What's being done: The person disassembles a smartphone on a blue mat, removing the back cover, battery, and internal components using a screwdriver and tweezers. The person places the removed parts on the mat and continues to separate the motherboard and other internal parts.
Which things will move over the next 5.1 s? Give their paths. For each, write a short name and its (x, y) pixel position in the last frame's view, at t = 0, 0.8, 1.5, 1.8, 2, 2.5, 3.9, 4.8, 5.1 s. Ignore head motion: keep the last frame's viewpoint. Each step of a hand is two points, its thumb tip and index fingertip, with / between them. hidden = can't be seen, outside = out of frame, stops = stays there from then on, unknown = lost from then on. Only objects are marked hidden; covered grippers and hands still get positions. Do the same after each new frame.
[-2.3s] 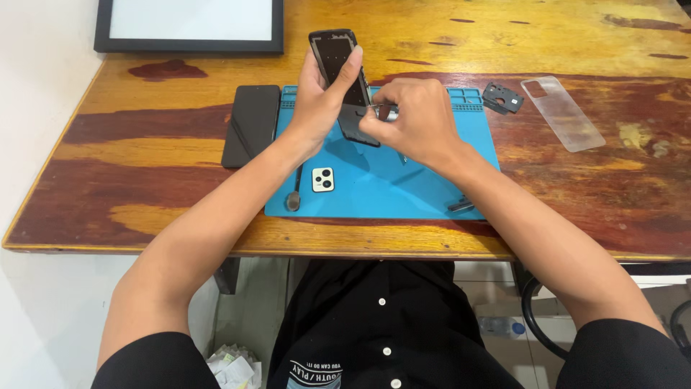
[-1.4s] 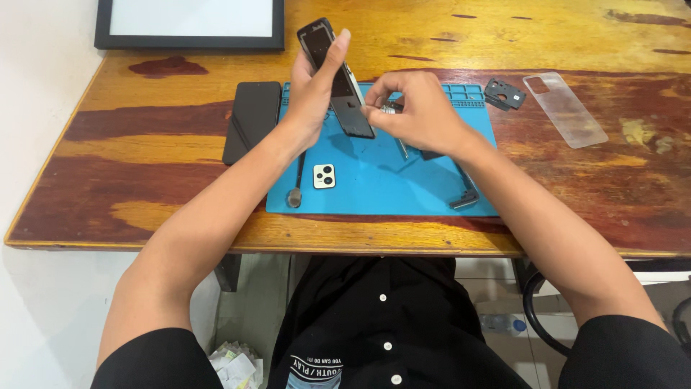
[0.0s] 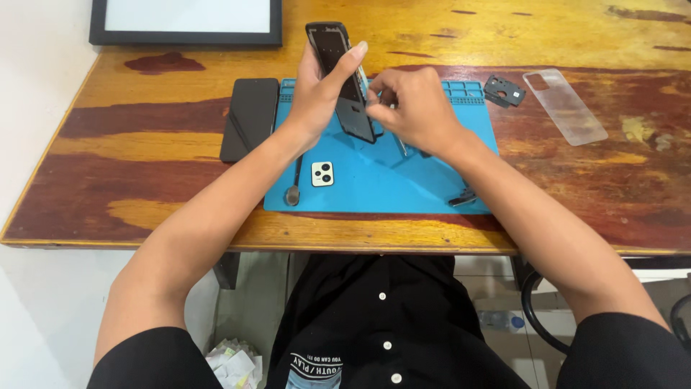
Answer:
thin metal pry tool: (373, 99) (400, 70) (393, 77) (396, 76) (419, 73) (466, 87) (519, 78) (400, 89) (421, 67)
black phone midframe with cover plate: (434, 155) (434, 155) (434, 155) (434, 155) (434, 155) (434, 155) (474, 103) (496, 103) (496, 103)
left hand: (359, 48)/(346, 47) (336, 51)/(346, 40) (354, 76)/(374, 50) (355, 78)/(375, 49) (349, 68)/(364, 40) (344, 64)/(359, 47) (330, 67)/(357, 46) (330, 50)/(366, 58) (358, 82)/(355, 65)
right hand: (372, 103)/(374, 95) (392, 68)/(397, 62) (384, 76)/(388, 72) (388, 77)/(392, 71) (410, 76)/(411, 66) (467, 110)/(463, 100) (483, 94)/(498, 79) (384, 91)/(381, 80) (407, 67)/(409, 62)

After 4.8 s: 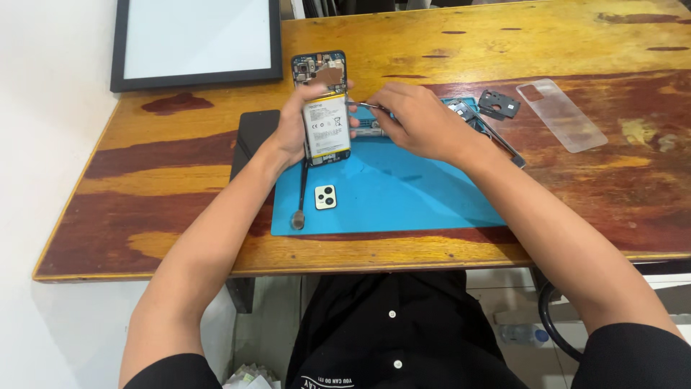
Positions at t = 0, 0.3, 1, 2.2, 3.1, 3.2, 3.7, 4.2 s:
opened smartphone body: (323, 108) (333, 104) (354, 106) (350, 148) (349, 148) (349, 148) (344, 150) (341, 151)
thin metal pry tool: (385, 110) (406, 88) (429, 87) (413, 129) (412, 125) (412, 126) (388, 144) (387, 156)
white battery with yellow edges: (327, 126) (334, 119) (354, 115) (348, 152) (348, 151) (348, 151) (343, 153) (344, 155)
left hand: (318, 80)/(355, 83) (348, 106)/(345, 90) (358, 126)/(358, 100) (352, 160)/(350, 141) (350, 160)/(348, 141) (351, 159)/(349, 141) (349, 162)/(349, 141) (347, 142)/(349, 138)
right hand: (371, 114)/(367, 104) (393, 89)/(395, 83) (407, 92)/(421, 85) (400, 145)/(409, 132) (394, 142)/(404, 134) (394, 142)/(402, 132) (382, 157)/(371, 147) (389, 165)/(385, 158)

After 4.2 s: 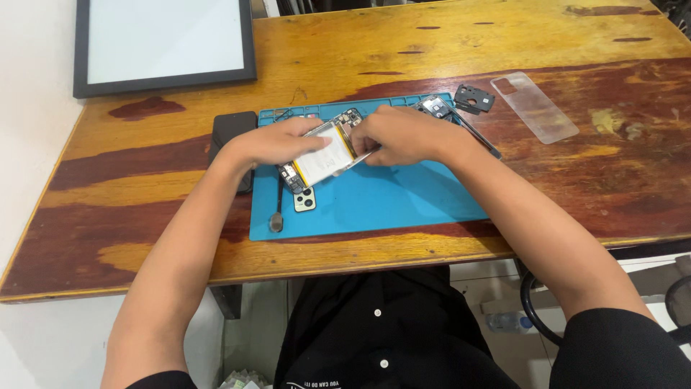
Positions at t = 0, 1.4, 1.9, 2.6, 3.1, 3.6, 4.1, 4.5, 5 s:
opened smartphone body: (323, 150) (324, 148) (326, 146) (275, 83) (263, 80) (265, 89) (295, 106) (301, 112) (312, 114)
thin metal pry tool: (368, 155) (365, 139) (378, 95) (358, 143) (368, 147) stops
white battery with yellow edges: (323, 156) (354, 187) stops
black cleaning brush: (280, 196) (280, 196) (280, 196) (280, 196) (280, 196) (291, 214) (358, 94) (365, 91) (364, 105)
left hand: (328, 141)/(330, 137) (332, 148)/(331, 144) (329, 147)/(336, 139) (272, 51)/(287, 56) (261, 50)/(269, 50) (266, 49)/(274, 45) (314, 78)/(313, 80) (322, 86)/(317, 87) (324, 101)/(309, 59)
right hand: (372, 163)/(366, 156) (372, 144)/(345, 138) (370, 107)/(364, 83) (351, 151)/(364, 142) (298, 248)/(266, 217) (292, 220)/(282, 217) (346, 96)/(348, 89) (348, 93)/(352, 83) (345, 118)/(330, 70)

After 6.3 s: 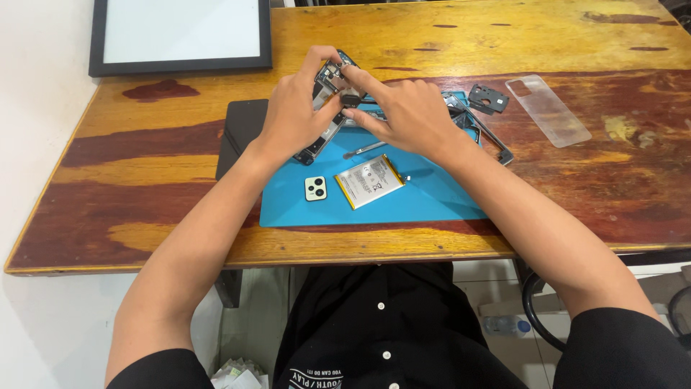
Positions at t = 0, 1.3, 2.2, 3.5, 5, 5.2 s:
black cleaning brush: (376, 103) (379, 86) (383, 85) (402, 85) (403, 101) (401, 90)
right hand: (347, 115)/(344, 65) (366, 78)/(382, 91) (368, 80)/(385, 101) (382, 87)/(406, 99) (387, 104)/(414, 119) (383, 95)/(413, 105)

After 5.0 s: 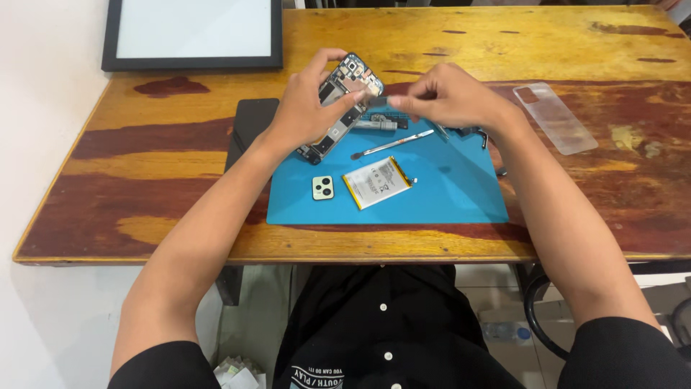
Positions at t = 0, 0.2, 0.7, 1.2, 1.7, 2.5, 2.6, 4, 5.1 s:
black cleaning brush: (411, 103) (409, 92) (407, 94) (387, 85) (376, 87) (371, 97) (374, 98) (395, 104) (411, 105)
left hand: (360, 95)/(348, 59) (357, 95)/(346, 59) (357, 94)/(344, 59) (358, 96)/(346, 61) (360, 100)/(346, 63) (366, 104)/(350, 63) (364, 105)/(350, 63) (365, 127)/(348, 66) (366, 130)/(351, 69)
right hand: (396, 106)/(421, 121) (392, 96)/(421, 107) (390, 97)/(422, 110) (390, 84)/(396, 87) (383, 96)/(372, 78) (381, 104)/(360, 90) (386, 107)/(365, 94) (403, 111)/(383, 97) (419, 110)/(407, 99)

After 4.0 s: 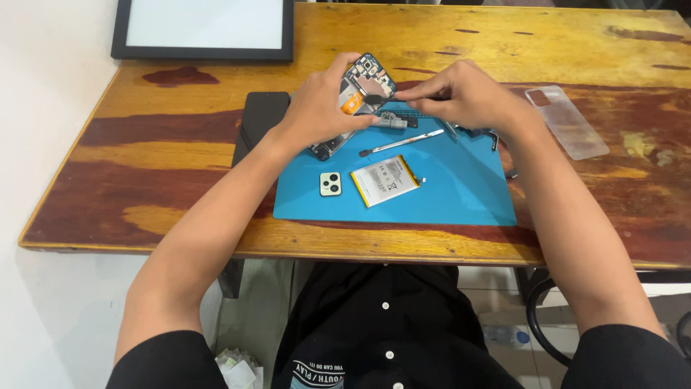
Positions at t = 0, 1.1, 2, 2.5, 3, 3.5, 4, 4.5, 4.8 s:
black cleaning brush: (408, 99) (423, 101) (424, 95) (422, 118) (424, 80) (381, 87) (406, 89) (424, 70) (411, 83)
left hand: (376, 122)/(361, 58) (377, 125)/(364, 61) (376, 127)/(364, 67) (377, 135)/(369, 76) (369, 94)/(350, 66) (361, 94)/(358, 53) stops
right hand: (416, 106)/(396, 92) (432, 106)/(420, 94) (424, 100)/(454, 114) (416, 123)/(442, 131) (429, 86)/(430, 80) (394, 94)/(393, 102) (416, 92)/(421, 103) (433, 75)/(435, 83) (416, 87)/(423, 98)

